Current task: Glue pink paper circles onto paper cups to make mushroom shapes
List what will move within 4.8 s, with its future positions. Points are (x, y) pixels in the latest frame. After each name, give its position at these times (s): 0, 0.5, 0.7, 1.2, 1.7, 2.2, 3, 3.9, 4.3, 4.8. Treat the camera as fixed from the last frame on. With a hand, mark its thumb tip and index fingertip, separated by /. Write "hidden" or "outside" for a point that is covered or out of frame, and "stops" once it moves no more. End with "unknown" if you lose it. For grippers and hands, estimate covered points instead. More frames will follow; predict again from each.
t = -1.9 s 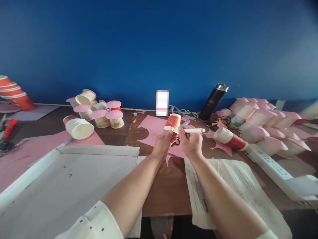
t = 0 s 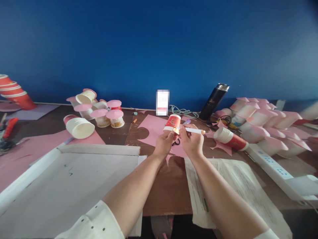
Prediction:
left hand: (175, 130)/(178, 137) (174, 131)/(177, 137) (174, 131)/(178, 137) (174, 131)/(178, 136) (173, 131)/(177, 136) (174, 131)/(178, 137) (175, 131)/(178, 137) (172, 129)/(175, 133) (170, 128)/(173, 129) (169, 129)/(172, 128)

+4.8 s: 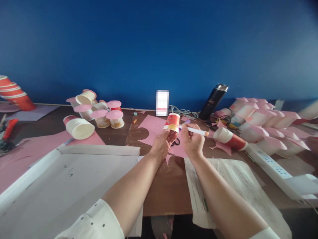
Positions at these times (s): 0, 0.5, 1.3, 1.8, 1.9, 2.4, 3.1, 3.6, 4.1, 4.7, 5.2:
white marker with orange end: (195, 131) (194, 130) (193, 131) (192, 130) (193, 131) (193, 131) (192, 131) (192, 131) (192, 131) (190, 131) (189, 131)
left hand: (169, 129)/(171, 128) (170, 128)/(172, 128) (173, 129)/(173, 131) (172, 130)/(172, 131) (172, 130)/(173, 131) (172, 130)/(172, 131) (174, 131)/(174, 132) (177, 133)/(177, 134) stops
right hand: (183, 127)/(183, 126) (183, 126)/(182, 126) (181, 127)/(180, 129) (181, 127)/(180, 130) (182, 127)/(181, 129) (182, 128)/(181, 132) (180, 128)/(180, 132) (181, 127)/(180, 128) (180, 127)/(180, 128) (178, 128)/(178, 131) (177, 129)/(177, 132)

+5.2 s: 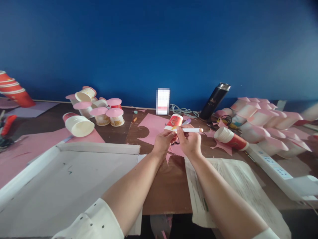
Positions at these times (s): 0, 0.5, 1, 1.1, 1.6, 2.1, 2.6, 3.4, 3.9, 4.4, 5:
red and white paper cup: (174, 123) (174, 123) (174, 123) (174, 123) (174, 123) (169, 118) (172, 119) (171, 118) (175, 119) (181, 123) (183, 125)
white marker with orange end: (190, 130) (191, 129) (193, 129) (193, 129) (198, 130) (197, 130) (194, 131) (197, 129) (197, 130) (200, 131) (202, 132)
left hand: (177, 131)/(177, 132) (177, 131)/(177, 134) (177, 131)/(176, 133) (177, 131)/(176, 133) (175, 130)/(174, 132) (170, 128)/(170, 127) (172, 129)/(172, 128) (168, 127)/(169, 126) (168, 126)/(170, 125) (174, 130)/(176, 130) (179, 132)/(180, 130)
right hand: (178, 127)/(178, 131) (180, 127)/(180, 130) (181, 127)/(180, 129) (181, 127)/(180, 129) (185, 125)/(185, 126) (187, 125)/(185, 121) (182, 127)/(179, 125) (190, 122)/(188, 120) (189, 120)/(187, 123) (191, 120)/(183, 120) (194, 119)/(187, 120)

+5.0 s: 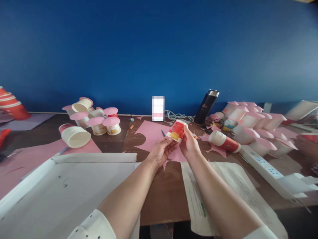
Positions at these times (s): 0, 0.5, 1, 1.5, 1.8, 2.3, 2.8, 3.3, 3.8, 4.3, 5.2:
red and white paper cup: (177, 131) (178, 130) (175, 132) (169, 134) (167, 135) (163, 133) (164, 134) (166, 134) stops
white marker with orange end: (195, 137) (195, 137) (192, 137) (181, 136) (178, 137) (187, 135) (186, 136) (188, 136) stops
left hand: (173, 138)/(175, 136) (178, 140)/(179, 133) (172, 136)/(173, 130) (160, 129)/(169, 126) (159, 127)/(171, 127) (153, 128)/(160, 127) (159, 129)/(162, 127) (160, 129)/(167, 128) (163, 130)/(167, 126) (164, 130)/(170, 128) (163, 130)/(170, 129)
right hand: (187, 125)/(181, 126) (187, 124)/(179, 125) (184, 126)/(178, 127) (177, 128)/(174, 127) (174, 130)/(172, 129) (181, 131)/(182, 124) (178, 133)/(176, 127) (178, 133)/(174, 128) stops

